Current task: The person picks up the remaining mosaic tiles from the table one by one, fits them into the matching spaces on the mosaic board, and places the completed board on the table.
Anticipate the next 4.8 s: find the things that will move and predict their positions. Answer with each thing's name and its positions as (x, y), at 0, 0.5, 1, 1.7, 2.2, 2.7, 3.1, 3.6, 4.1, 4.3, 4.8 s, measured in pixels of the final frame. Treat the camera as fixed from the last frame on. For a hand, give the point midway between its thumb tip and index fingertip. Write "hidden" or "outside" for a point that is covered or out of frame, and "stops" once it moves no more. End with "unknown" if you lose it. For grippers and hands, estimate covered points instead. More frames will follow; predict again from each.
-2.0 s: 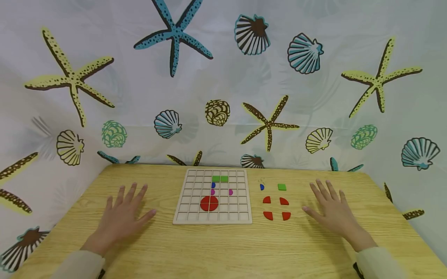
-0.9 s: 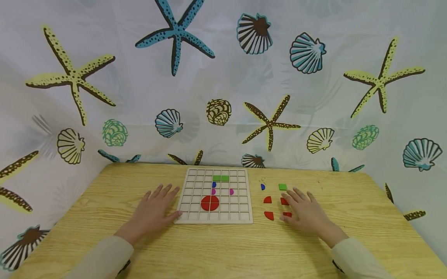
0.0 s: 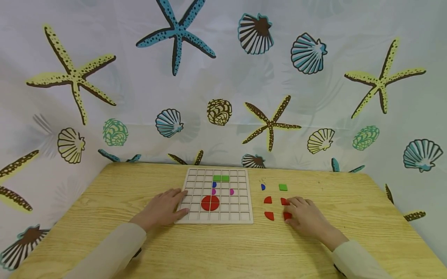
red quarter-circle tile: (287, 215) (287, 216) (287, 215) (282, 208) (268, 204) (250, 203) (240, 203) (235, 206) stops
right hand: (267, 209) (267, 210) (267, 209) (262, 203) (250, 200) (233, 199) (224, 199) stops

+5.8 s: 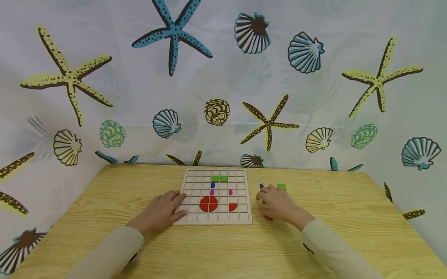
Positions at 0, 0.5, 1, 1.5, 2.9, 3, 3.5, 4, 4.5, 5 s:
red quarter-circle tile: (269, 218) (269, 218) (268, 215) (267, 215) (238, 206) (234, 205) (225, 205) stops
right hand: (242, 198) (252, 207) (254, 209) (254, 209) (226, 200) (223, 200) (215, 200) stops

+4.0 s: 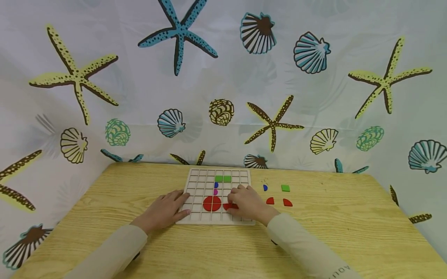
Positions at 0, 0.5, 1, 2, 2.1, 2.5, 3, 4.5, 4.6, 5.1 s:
red quarter-circle tile: (270, 201) (270, 201) (270, 201) (270, 201) (270, 201) (270, 201) (270, 201) (267, 198) (265, 197) (250, 197)
right hand: (217, 201) (216, 201) (217, 201) (239, 195) (242, 195) (250, 196) (253, 195) (251, 193) (249, 192) (236, 192)

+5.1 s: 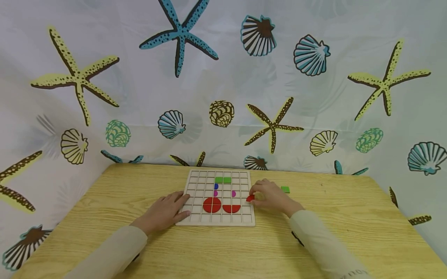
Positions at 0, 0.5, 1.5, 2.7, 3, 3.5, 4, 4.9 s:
red quarter-circle tile: (250, 198) (236, 199) (228, 200) stops
right hand: (236, 193) (224, 193) (216, 194) (217, 194) (217, 194) (218, 194) (220, 193) (246, 190)

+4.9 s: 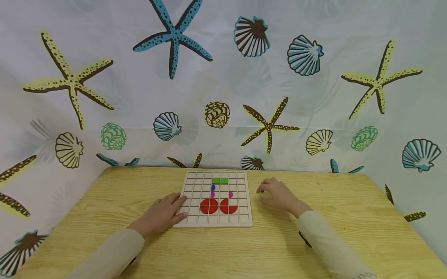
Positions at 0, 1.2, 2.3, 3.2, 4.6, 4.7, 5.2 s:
red quarter-circle tile: hidden (284, 203) (283, 202) (271, 196) (236, 199) (235, 199) (233, 201)
right hand: (243, 191) (266, 197) (265, 197) (253, 192) (223, 194) stops

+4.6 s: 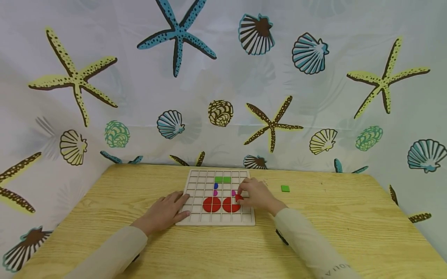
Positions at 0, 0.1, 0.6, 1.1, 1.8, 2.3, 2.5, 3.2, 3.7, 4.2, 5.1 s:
right hand: (226, 193) (225, 193) (223, 194) (223, 194) (225, 193) (238, 187) (243, 185) (249, 183) (249, 183) (248, 183) (244, 181)

